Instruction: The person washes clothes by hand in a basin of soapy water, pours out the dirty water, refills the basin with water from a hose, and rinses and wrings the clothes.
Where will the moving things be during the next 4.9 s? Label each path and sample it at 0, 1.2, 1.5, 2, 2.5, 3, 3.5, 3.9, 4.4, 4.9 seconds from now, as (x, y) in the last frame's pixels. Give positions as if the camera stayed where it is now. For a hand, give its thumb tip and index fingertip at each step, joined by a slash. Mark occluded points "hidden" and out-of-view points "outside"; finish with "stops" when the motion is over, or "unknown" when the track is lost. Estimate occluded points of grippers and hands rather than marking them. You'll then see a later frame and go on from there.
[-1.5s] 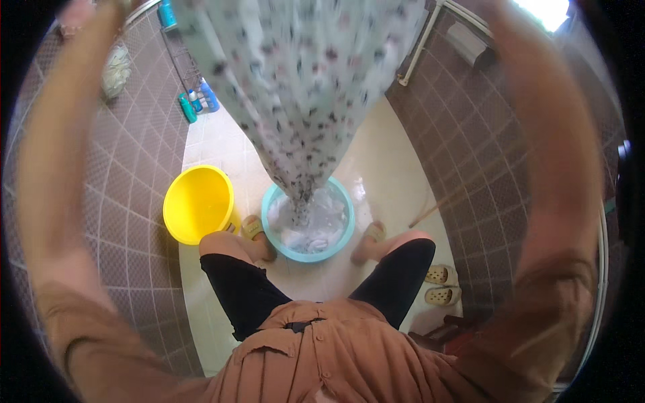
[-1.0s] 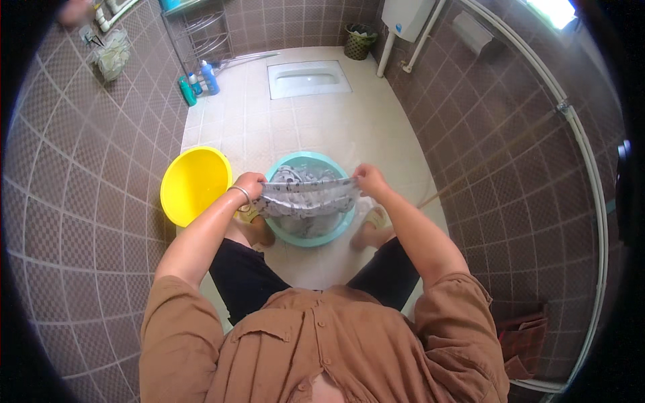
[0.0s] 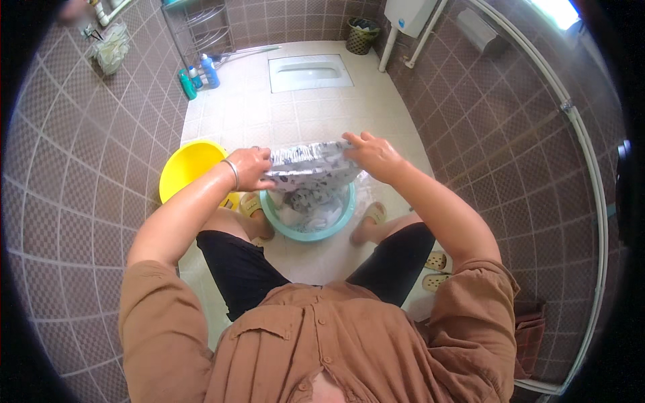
white floral patterned garment: (308, 173) (315, 133) (337, 90) (309, 188) (314, 217) (314, 225) (304, 186) (292, 158) (306, 197) (312, 219)
left hand: (267, 177)/(263, 171) (320, 93)/(311, 79) (344, 3)/(360, 6) (294, 188)/(287, 162) (298, 215)/(307, 199) (299, 212)/(300, 206) (313, 222)/(312, 220) (339, 226)/(341, 224) (339, 233)/(343, 233) (330, 233)/(334, 235)
right hand: (358, 163)/(352, 158) (334, 175)/(363, 113) (297, 177)/(307, 153) (325, 201)/(331, 183) (325, 205)/(323, 194) (322, 213)/(320, 199) (322, 171)/(330, 154) (313, 109)/(321, 86) (312, 208)/(308, 192) (333, 225)/(333, 220)

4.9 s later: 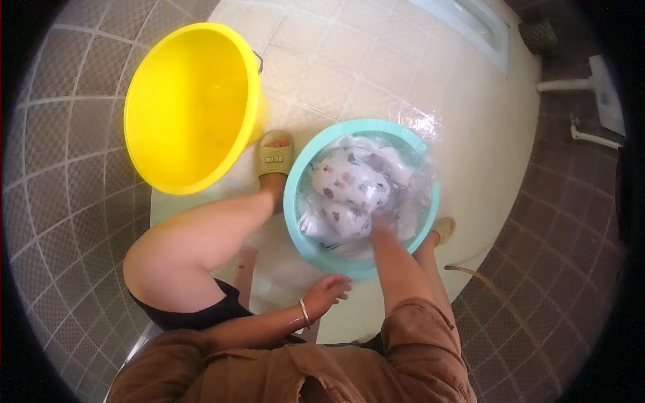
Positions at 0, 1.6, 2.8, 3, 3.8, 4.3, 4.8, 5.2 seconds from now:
white floral patterned garment: (348, 193) (340, 249) (348, 236) (351, 248) (336, 318) (357, 277) (345, 278) (298, 299)
left hand: (346, 286)/(349, 283) (359, 293)/(367, 303) (360, 318)/(363, 294) (362, 303)/(359, 279) (353, 309)/(380, 322) (376, 298)/(383, 283) (368, 257)/(385, 253) (363, 284)/(371, 275)
right hand: (364, 221)/(368, 211) (383, 327)/(380, 308) (361, 260)/(362, 255) (372, 265)/(360, 265) (367, 298)/(352, 265) (372, 239)/(387, 226) (365, 258)/(360, 250) (334, 287)/(353, 268)

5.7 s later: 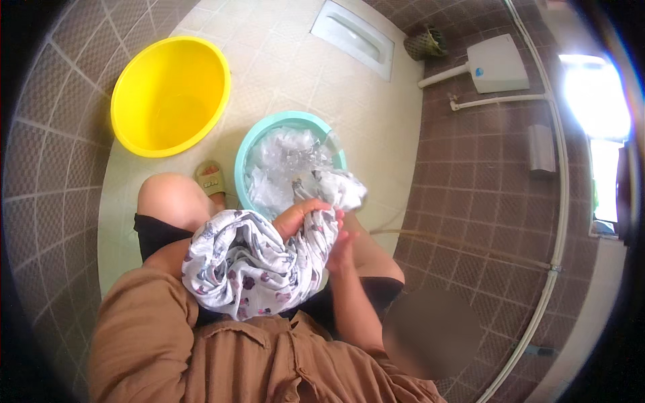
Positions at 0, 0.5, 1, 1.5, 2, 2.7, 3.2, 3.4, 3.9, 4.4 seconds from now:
white floral patterned garment: (270, 257) (276, 266) (276, 257) (273, 270) (278, 269) (256, 199) (176, 113) stops
left hand: (326, 205)/(340, 214) (341, 223)/(350, 228) (340, 218)/(347, 214) (341, 237)/(351, 248) (336, 247)/(338, 234) (262, 114)/(289, 109) (209, 95)/(237, 92) (236, 108)/(262, 110) (247, 112)/(265, 110) (249, 110)/(262, 106)
right hand: (358, 231)/(332, 204) (321, 192)/(321, 182) (338, 185)/(326, 184) (387, 201)/(346, 164) (319, 189)/(319, 204) (313, 212)/(305, 213) (284, 237)/(282, 236) (306, 217)/(305, 218) (307, 154)/(315, 153) (269, 197)/(268, 195)

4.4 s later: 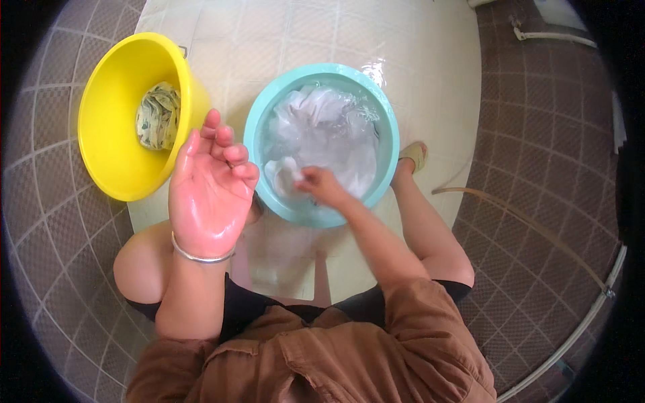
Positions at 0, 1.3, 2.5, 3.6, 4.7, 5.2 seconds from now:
small white sock: (286, 176) (308, 191) (299, 191) (363, 222) (277, 72) (171, 84)
white garment with dark striped trim: (348, 169) (348, 169) (348, 169) (348, 169) (348, 169) (334, 168)
left hand: (195, 134)/(214, 115) (290, 166)/(306, 168) (298, 158)/(315, 170) (327, 249)/(377, 226) (351, 211)/(335, 177) (287, 168)/(278, 158)
right hand: (298, 184)/(298, 180) (304, 154)/(305, 160) (310, 226)/(296, 223) (394, 197)/(380, 183) (260, 63)/(245, 61) (328, 200)/(329, 175)

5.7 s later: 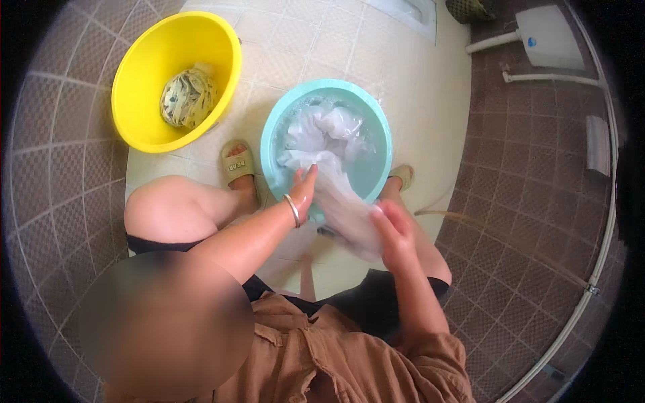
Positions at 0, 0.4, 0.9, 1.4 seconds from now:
white garment with dark striped trim: (341, 201) (326, 200) (329, 166) (307, 165)
left hand: (315, 167)/(310, 171) (357, 217)/(361, 199) (301, 150)/(309, 155) (287, 176)/(283, 172)
right hand: (376, 212)/(371, 215) (316, 232)/(336, 208) (371, 157)/(379, 155) (332, 189)/(330, 178)

